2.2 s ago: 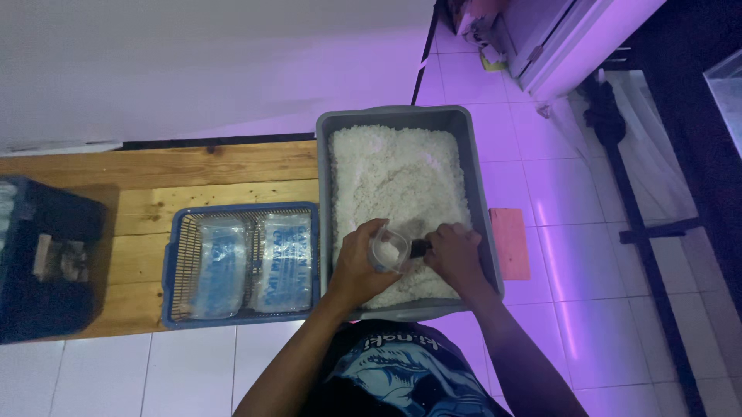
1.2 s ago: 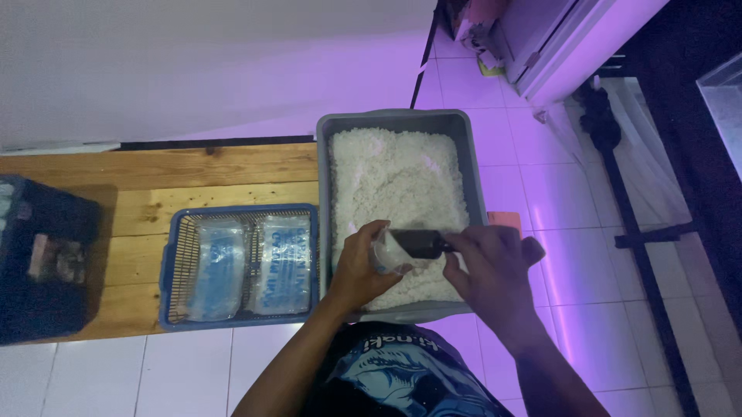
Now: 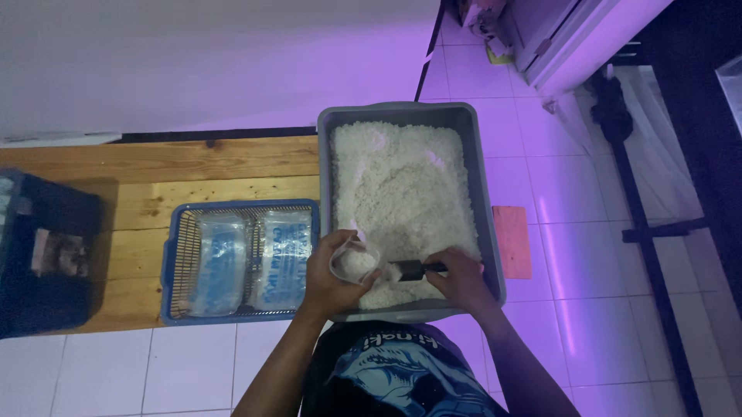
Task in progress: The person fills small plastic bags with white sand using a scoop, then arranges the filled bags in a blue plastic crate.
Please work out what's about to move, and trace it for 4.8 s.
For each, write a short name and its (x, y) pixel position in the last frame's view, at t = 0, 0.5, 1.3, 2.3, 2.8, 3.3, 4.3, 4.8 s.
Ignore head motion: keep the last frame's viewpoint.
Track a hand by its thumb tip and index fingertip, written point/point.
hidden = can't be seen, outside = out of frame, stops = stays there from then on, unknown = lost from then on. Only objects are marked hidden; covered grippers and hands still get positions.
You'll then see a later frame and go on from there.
black scoop: (420, 269) (468, 229) (448, 238) (462, 233) (414, 248) (472, 280) hidden hidden
clear zip bag with blue print: (355, 262) (383, 248) (374, 250) (378, 250) (374, 253) (343, 253) (410, 227) (393, 221)
left hand: (376, 270)/(350, 231) (397, 263)/(375, 220) (393, 265)/(370, 220) (392, 262)/(372, 222) (390, 266)/(374, 220) (368, 258)/(335, 220) (426, 270)/(377, 161) (415, 263)/(398, 212)
right hand: (428, 274)/(427, 262) (480, 240)/(481, 223) (459, 245)/(459, 235) (475, 244)/(474, 227) (438, 255)/(432, 241) (486, 284)/(488, 271) (407, 272)/(405, 239) (390, 275)/(391, 251)

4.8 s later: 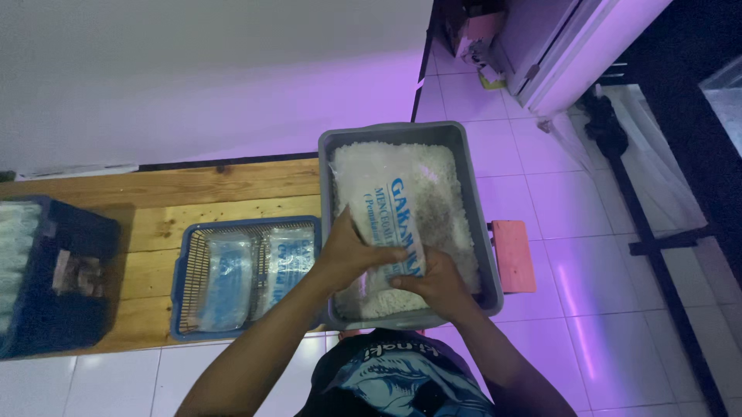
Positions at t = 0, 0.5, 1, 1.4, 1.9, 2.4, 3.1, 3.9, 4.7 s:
clear zip bag with blue print: (387, 226) (399, 256) (385, 269) (362, 280) (334, 285) (298, 282) (164, 294) (134, 306) outside
left hand: (408, 262)/(391, 217) (405, 287)/(401, 260) (392, 296)/(393, 277) (365, 307)/(368, 276) (319, 272)/(306, 250) (278, 256)/(273, 257) (128, 264)/(135, 267) (111, 292)/(91, 259) outside
right hand: (387, 278)/(387, 256) (390, 285)/(397, 238) (363, 285)/(369, 240) (353, 274)/(360, 248) (338, 265)/(337, 261) (327, 247)/(326, 257) (199, 266)/(206, 271) (162, 280)/(168, 283) (12, 283)/(20, 285)

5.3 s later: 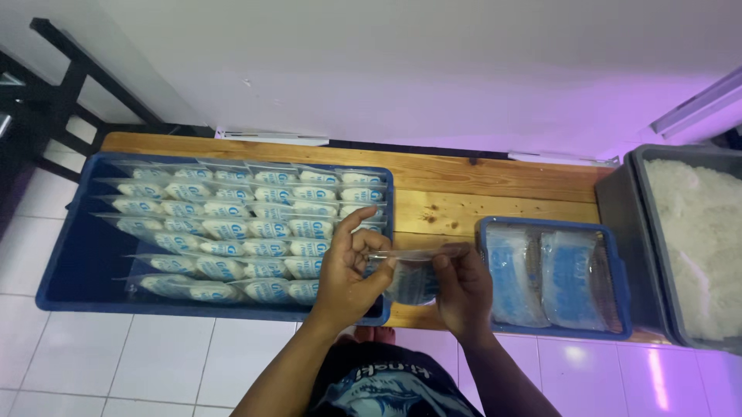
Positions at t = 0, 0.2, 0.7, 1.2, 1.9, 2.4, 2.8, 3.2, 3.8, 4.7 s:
clear zip bag with blue print: (413, 276) (389, 275) (233, 272) (132, 280) outside (47, 261) (107, 264) (123, 258) (124, 260) (147, 255)
left hand: (393, 262)/(374, 212) (371, 262)/(347, 212) (216, 251)/(199, 203) (105, 263)/(87, 225) (23, 255)/outside (52, 243)/(53, 223) (122, 239)/(125, 222) (131, 235)/(133, 227) (134, 239)/(137, 230) (134, 227)/(174, 253)
right hand: (446, 256)/(442, 256) (419, 253)/(419, 254) (278, 242)/(277, 246) (175, 257)/(179, 252) outside/(7, 245) (67, 239)/(63, 241) (127, 235)/(125, 238) (126, 229)/(130, 234) (143, 231)/(145, 233) (142, 235)/(147, 238)

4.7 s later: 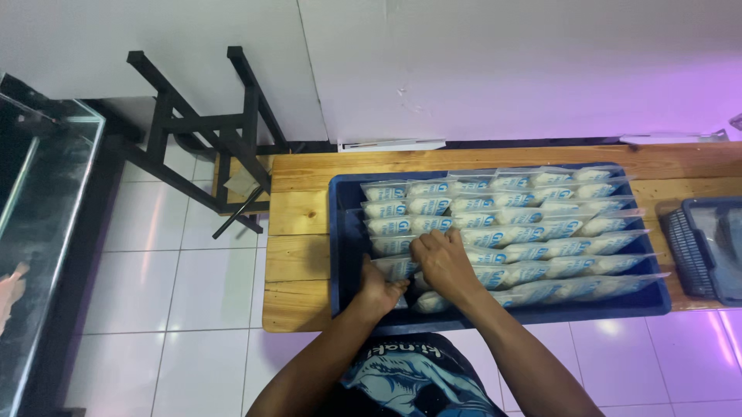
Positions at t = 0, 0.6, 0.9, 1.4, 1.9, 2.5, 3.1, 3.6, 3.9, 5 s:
clear zip bag with blue print: (718, 248) (718, 248) (718, 248) (718, 248) (718, 248) (718, 248) (718, 248) (718, 248) (734, 266) outside
left hand: (363, 246)/(384, 269) (352, 244)/(380, 262) (371, 263)/(355, 242) (540, 297)/(530, 262) (623, 319)/(616, 283) (711, 300)/(704, 283) outside outside outside/(733, 263) outside
right hand: (417, 252)/(418, 255) (417, 256)/(418, 251) (467, 262)/(468, 255) (570, 299)/(568, 295) (611, 289)/(608, 288) (679, 291)/(675, 291) (741, 278)/(738, 278) (725, 284)/(726, 276) outside outside

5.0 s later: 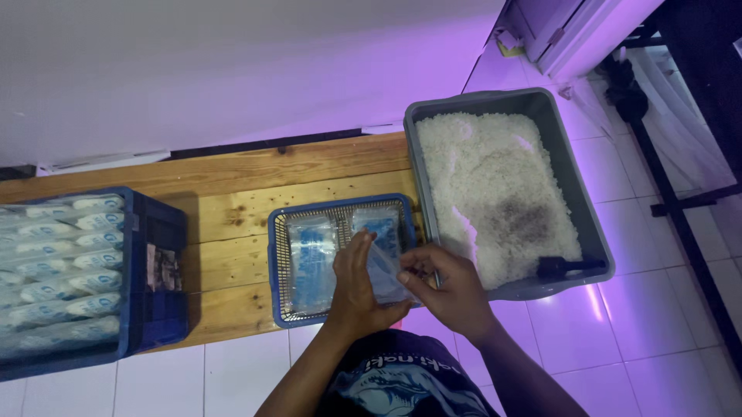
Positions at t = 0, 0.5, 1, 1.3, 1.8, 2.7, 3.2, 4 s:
clear zip bag with blue print: (388, 269) (408, 269) (517, 253) (602, 243) (609, 238) (564, 222) (561, 226) (570, 220)
left hand: (415, 300)/(369, 237) (433, 300)/(390, 235) (532, 288)/(509, 218) (604, 266)/(602, 210) (618, 271)/(612, 204) (574, 253)/(586, 195) (562, 258)/(562, 204) (572, 242)/(582, 191)
right hand: (403, 277)/(404, 261) (421, 278)/(417, 264) (527, 272)/(522, 252) (598, 261)/(596, 240) (598, 250)/(599, 223) (576, 252)/(579, 213) (582, 251)/(581, 226) (585, 247)/(575, 241)

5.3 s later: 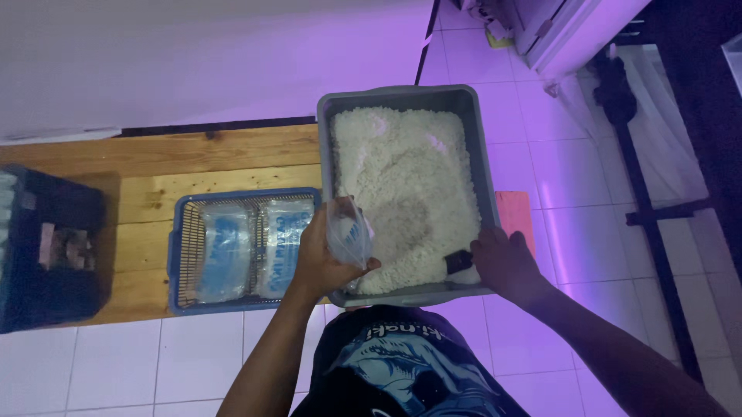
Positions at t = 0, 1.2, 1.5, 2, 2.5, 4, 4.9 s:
black scoop: (466, 259) (477, 214) (474, 210) (444, 221) (474, 190) (439, 233) (424, 232)
clear zip bag with blue print: (348, 235) (384, 231) (394, 236) (398, 239) (377, 238) (393, 248) (368, 254)
left hand: (378, 264)/(346, 207) (399, 252)/(378, 200) (408, 257)/(392, 207) (411, 258)/(395, 211) (397, 261)/(371, 210) (404, 272)/(391, 217) (387, 271)/(367, 224)
right hand: (483, 272)/(483, 253) (495, 221)/(493, 207) (496, 215)/(487, 202) (481, 241)/(466, 224) (494, 200)/(492, 184) (465, 247)/(460, 236) (437, 237)/(437, 225)

